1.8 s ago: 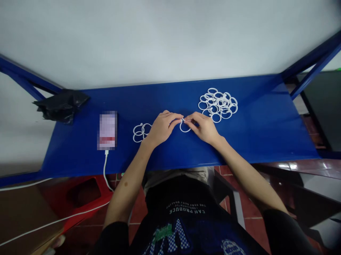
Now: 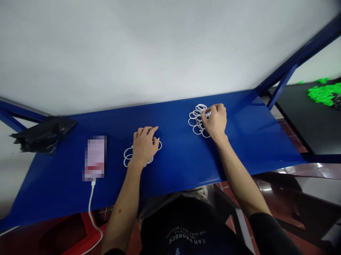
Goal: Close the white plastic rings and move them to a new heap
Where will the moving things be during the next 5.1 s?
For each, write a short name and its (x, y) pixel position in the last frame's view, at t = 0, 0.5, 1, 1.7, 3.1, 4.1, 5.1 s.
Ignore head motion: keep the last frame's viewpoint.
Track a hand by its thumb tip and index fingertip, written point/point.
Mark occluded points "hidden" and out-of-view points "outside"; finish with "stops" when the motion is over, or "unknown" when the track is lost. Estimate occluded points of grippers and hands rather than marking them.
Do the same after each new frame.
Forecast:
white plastic ring: (157, 145) (157, 140) (172, 141) (175, 148) (172, 139) (177, 137) (203, 122)
left hand: (155, 137)/(160, 127) (155, 137)/(158, 132) (170, 139)/(169, 136) (175, 140)/(173, 140) (170, 134)/(170, 134) (170, 137)/(173, 136) (166, 136)/(165, 133)
right hand: (205, 110)/(206, 112) (207, 112)/(211, 113) (175, 141)/(174, 138) (177, 145)/(174, 148) (181, 136)/(179, 130) (179, 137)/(175, 131) (201, 120)/(201, 120)

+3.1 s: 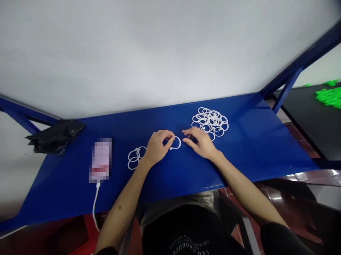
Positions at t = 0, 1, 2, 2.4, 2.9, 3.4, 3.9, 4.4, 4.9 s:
white plastic ring: (175, 142) (180, 141) (206, 125) (220, 123) (223, 123) hidden hidden hidden hidden
white plastic ring: hidden hidden hidden hidden hidden (158, 155) (172, 138) (178, 141) (178, 151)
left hand: (173, 138)/(173, 137) (173, 141)/(176, 139) (170, 139)/(168, 136) (169, 141)/(166, 137) (175, 145)/(174, 137) (160, 150)/(159, 149) (172, 144)/(171, 147) (176, 144)/(176, 137) (176, 144)/(177, 148)
right hand: (184, 139)/(182, 133) (182, 141)/(178, 135) (204, 124)/(203, 124) (219, 120)/(219, 120) (219, 118)/(219, 118) (191, 132)/(189, 131) (182, 142)/(177, 138) (181, 141)/(180, 137) (181, 148)/(179, 151)

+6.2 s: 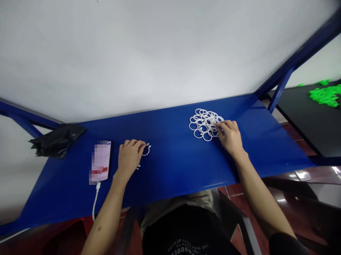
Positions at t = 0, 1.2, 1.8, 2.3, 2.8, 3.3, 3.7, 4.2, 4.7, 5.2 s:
white plastic ring: hidden (173, 147) (176, 151) (175, 152) (182, 144) (212, 127) hidden hidden hidden hidden
white plastic ring: (145, 149) (144, 151) (144, 151) (144, 151) (144, 151) (149, 149) (162, 145) (170, 153) (171, 155) (205, 125)
left hand: (145, 145)/(145, 145) (170, 143)/(169, 144) (173, 146)/(170, 144) (170, 145)/(172, 148) (170, 143)/(170, 143) (152, 145)/(154, 144) (162, 143)/(158, 143) (172, 147)/(171, 144) (172, 146)/(171, 152) (131, 159)/(143, 151)
right hand: (218, 127)/(212, 124) (175, 145)/(172, 137) (176, 147)/(172, 146) (175, 149)/(174, 149) (182, 142)/(179, 140) (210, 125)/(210, 125) (203, 126)/(202, 126) (175, 150)/(174, 150) (175, 153)/(173, 155) (203, 121)/(204, 124)

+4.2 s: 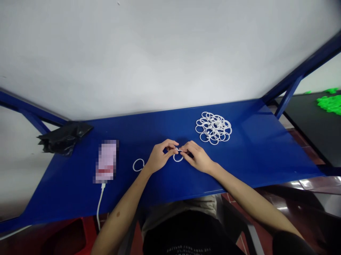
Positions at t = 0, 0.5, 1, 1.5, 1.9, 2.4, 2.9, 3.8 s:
white plastic ring: (178, 156) (179, 158) (213, 129) hidden hidden hidden hidden hidden
white plastic ring: (139, 165) (139, 165) (139, 165) (176, 149) (182, 149) (186, 156) (185, 158) (219, 127)
left hand: (179, 149)/(178, 146) (179, 148)/(178, 154) (137, 159)/(149, 152) (170, 146)/(168, 149) (178, 148)/(175, 152) (180, 149)/(180, 153) (178, 149)/(179, 155) (177, 147)/(177, 141)
right hand: (182, 153)/(180, 152) (181, 156)/(180, 157) (210, 125)/(210, 127) (190, 142)/(189, 140) (183, 149)/(183, 147) (184, 151)/(182, 154) (184, 154)/(182, 158) (216, 125)/(216, 122)

